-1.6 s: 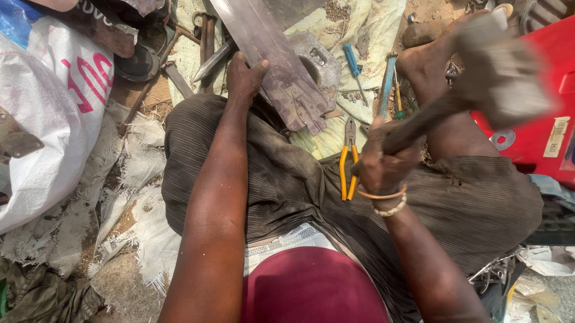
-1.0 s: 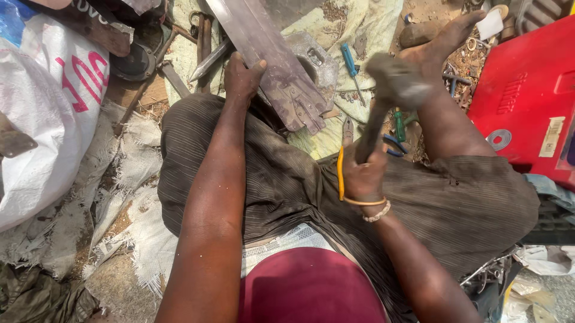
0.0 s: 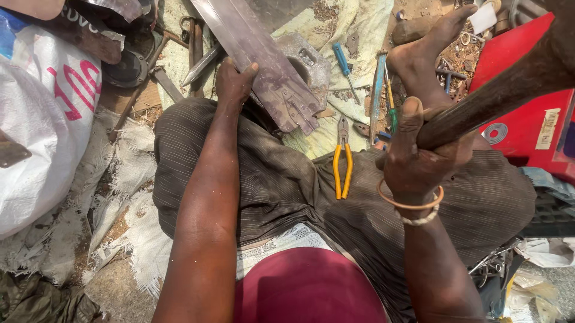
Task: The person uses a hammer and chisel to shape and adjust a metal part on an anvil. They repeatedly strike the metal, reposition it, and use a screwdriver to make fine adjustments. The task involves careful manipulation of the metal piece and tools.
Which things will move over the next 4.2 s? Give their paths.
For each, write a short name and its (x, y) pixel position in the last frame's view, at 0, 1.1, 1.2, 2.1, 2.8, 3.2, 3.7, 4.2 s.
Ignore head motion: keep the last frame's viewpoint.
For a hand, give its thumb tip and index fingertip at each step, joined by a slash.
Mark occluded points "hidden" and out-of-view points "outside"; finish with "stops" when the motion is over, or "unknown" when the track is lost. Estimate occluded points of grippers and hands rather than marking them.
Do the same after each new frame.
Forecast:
steel hammer: (512, 88) (501, 131) (476, 132) (323, 134) (376, 99) (324, 130) (329, 132) (429, 111)
long purplish metal sheet: (253, 52) (242, 50) (243, 52) (232, 40) (243, 50) (241, 40) (245, 48) (245, 50)
left hand: (257, 64)/(241, 62) (244, 62)/(229, 53) (244, 63)/(229, 56) (239, 51)/(202, 40) (247, 60)/(224, 48) (243, 58)/(224, 55) (245, 59)/(225, 51) (245, 61)/(228, 59)
right hand: (397, 116)/(401, 131) (441, 137)/(451, 142) (461, 117)/(473, 123) (315, 162)/(326, 164) (357, 150)/(370, 155) (314, 163)/(325, 169) (319, 150)/(327, 149) (362, 121)/(367, 134)

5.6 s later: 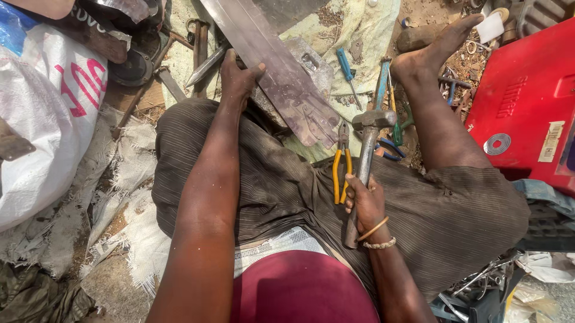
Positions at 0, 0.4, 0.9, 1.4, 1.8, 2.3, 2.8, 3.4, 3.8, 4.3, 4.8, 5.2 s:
steel hammer: (366, 160) (341, 145) (542, 171) (553, 182) (389, 122) (333, 144) (340, 140) (339, 148) (534, 168) (473, 86) (366, 121) (351, 166)
long purplish metal sheet: (266, 58) (271, 58) (269, 57) (270, 56) (268, 56) (263, 47) (271, 49) (275, 52) (280, 61) (276, 56) (260, 46) (269, 37)
thick pointed steel punch: (206, 67) (206, 67) (206, 67) (206, 67) (206, 67) (206, 67) (206, 67) (206, 67) (206, 67) (206, 67) (206, 67) (218, 36)
left hand: (263, 66)/(247, 54) (266, 58)/(232, 40) (264, 60)/(241, 47) (263, 58)/(244, 48) (263, 59)/(244, 49) (259, 50)/(222, 33) (264, 52)/(227, 34) (268, 53)/(235, 37) (267, 63)/(249, 52) (268, 55)/(233, 38) (253, 55)/(241, 49) (214, 30)/(216, 34)
right hand: (347, 174)/(353, 178) (328, 157)/(330, 170) (546, 196)/(483, 157) (547, 172)/(503, 156) (376, 160)/(369, 178) (330, 166)/(329, 182) (325, 155)/(332, 174) (327, 168)/(333, 186) (523, 165)/(457, 155) (421, 165)/(406, 173) (361, 156)/(353, 172) (340, 173)/(337, 181)

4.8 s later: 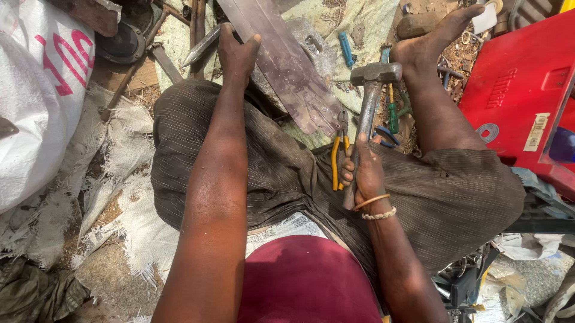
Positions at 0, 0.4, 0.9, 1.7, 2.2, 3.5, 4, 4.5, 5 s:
steel hammer: (366, 121) (348, 165) (330, 190) (330, 190) (330, 190) (336, 190) (335, 189) (456, 144) (450, 95)
long purplish metal sheet: (271, 40) (281, 32) (279, 38) (288, 8) outside outside stops
thick pointed steel punch: (201, 47) (247, 23) (265, 37) outside outside outside outside outside outside
left hand: (265, 49)/(251, 42) (227, 21)/(228, 26) (229, 53)/(226, 44) (257, 11)/(246, 5) outside (348, 39)/(348, 31) (349, 40)/(350, 27) (348, 45)/(349, 43) (347, 54)/(351, 44)
right hand: (368, 155)/(358, 171) (344, 171)/(340, 178) (337, 135)/(335, 120) (347, 90)/(344, 71) (324, 85)/(333, 54) (340, 153)/(356, 143) (335, 166)/(348, 159) (436, 81)/(449, 77) (429, 45)/(432, 48)

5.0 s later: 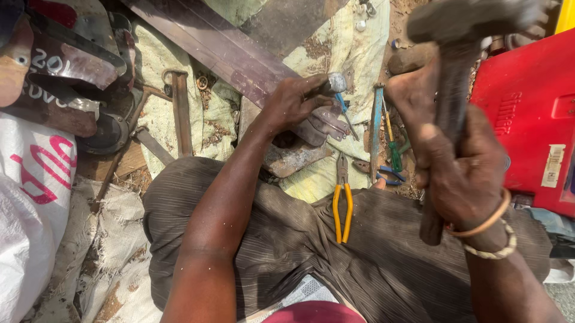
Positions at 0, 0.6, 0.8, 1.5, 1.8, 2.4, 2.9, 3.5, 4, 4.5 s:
steel hammer: (451, 99) (475, 183) (376, 99) (336, 209) (335, 211) outside outside (333, 212) (328, 224) (328, 224)
thick pointed steel punch: (325, 88) (317, 73) (321, 73) (303, 73) (308, 65) (312, 94) (327, 77) (283, 45) (330, 86) (350, 110)
long flat blue chisel: (376, 133) (376, 133) (376, 133) (376, 133) (376, 133) (376, 133) (376, 133) (376, 133) (376, 133) (392, 119)
left hand: (329, 95)/(333, 81) (319, 93)/(322, 85) (320, 94)/(327, 84) (307, 68)/(306, 59) (315, 74)/(314, 70) (330, 93)/(331, 76) (336, 88)/(336, 79) (279, 33)/(280, 28) (332, 80)/(330, 75) (358, 113)/(346, 98)
right hand: (425, 125)/(429, 121) (522, 107)/(506, 98) (365, 128)/(380, 122) (327, 214)/(328, 215) (325, 215)/(327, 219) outside (525, 126)/(508, 121) (330, 213)/(329, 222) (354, 156)/(372, 138) (378, 146)/(383, 139)

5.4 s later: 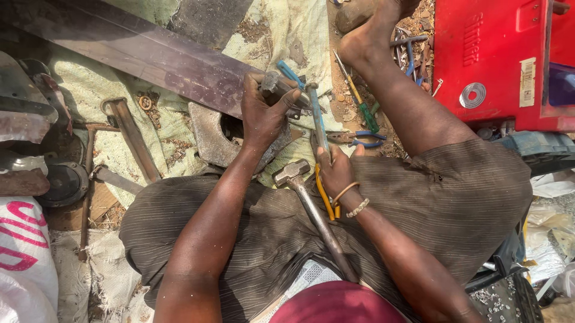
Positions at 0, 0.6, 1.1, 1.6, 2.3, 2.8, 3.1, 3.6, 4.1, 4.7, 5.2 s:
steel hammer: (313, 211) (313, 211) (313, 211) (313, 211) (313, 211) (309, 215) (331, 179) (298, 121) (310, 106) (330, 155) (310, 211)
long purplish metal sheet: (162, 58) (162, 58) (119, 42) (142, 57) (134, 64) stops
thick pointed steel punch: (276, 90) (219, 69) (179, 56) (214, 65) (229, 68) (241, 70) (252, 75) (257, 80) (246, 77) (206, 72) (217, 76)
long flat blue chisel: (319, 126) (326, 93) (315, 111) stops
left hand: (298, 92)/(274, 84) (217, 58)/(198, 58) (183, 54)/(165, 53) (236, 70)/(222, 56) (249, 75)/(233, 58) (244, 80)/(245, 69) (264, 87)/(262, 75) (266, 91)/(262, 80) (258, 90)/(255, 85) (202, 68)/(207, 65) (232, 75)/(225, 76)
right hand: (319, 147)/(319, 154) (313, 107)/(332, 86) (267, 94)/(274, 68) (262, 111)/(268, 86) (261, 114)/(266, 88) (291, 199)/(305, 195) (324, 180)/(329, 153) (289, 119)/(300, 134) (321, 123)/(323, 127) (326, 179)/(333, 193) (304, 206)/(308, 216)

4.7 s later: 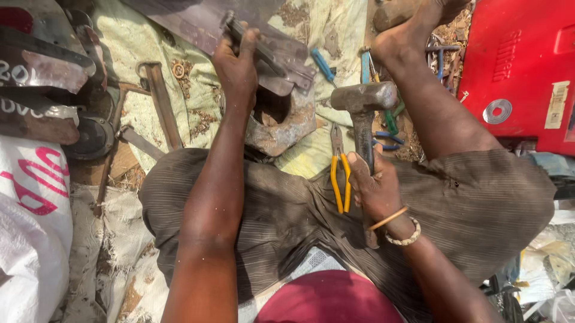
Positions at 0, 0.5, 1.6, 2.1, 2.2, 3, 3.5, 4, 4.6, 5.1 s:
steel hammer: (364, 145) (329, 201) (341, 94) (325, 209) (328, 210) (328, 210) (328, 210) (328, 210) (326, 209) (463, 122)
long purplish metal sheet: (199, 22) (199, 22) (199, 22) (199, 22) (199, 22) (193, 31) (201, 33) (200, 35) (191, 34) (191, 34)
thick pointed steel punch: (253, 47) (263, 52) (286, 60) (234, 40) (231, 36) (284, 47) (289, 47) (288, 47) (293, 51) (289, 49)
left hand: (251, 41)/(255, 40) (278, 53)/(270, 53) (296, 76)/(298, 66) (222, 23)/(223, 21) (222, 23)/(225, 25) (296, 55)/(294, 43) (300, 56)/(296, 52) (299, 57)/(293, 56) (295, 61)/(303, 45) (300, 70)/(304, 61)
right hand: (354, 170)/(357, 186) (321, 195)/(324, 206) (334, 112)/(347, 110) (320, 186)/(330, 188) (320, 141)/(334, 113) (299, 109)/(304, 84) (295, 112)/(302, 88) (294, 111)/(301, 88) (311, 172)/(334, 149) (404, 151)/(399, 143)

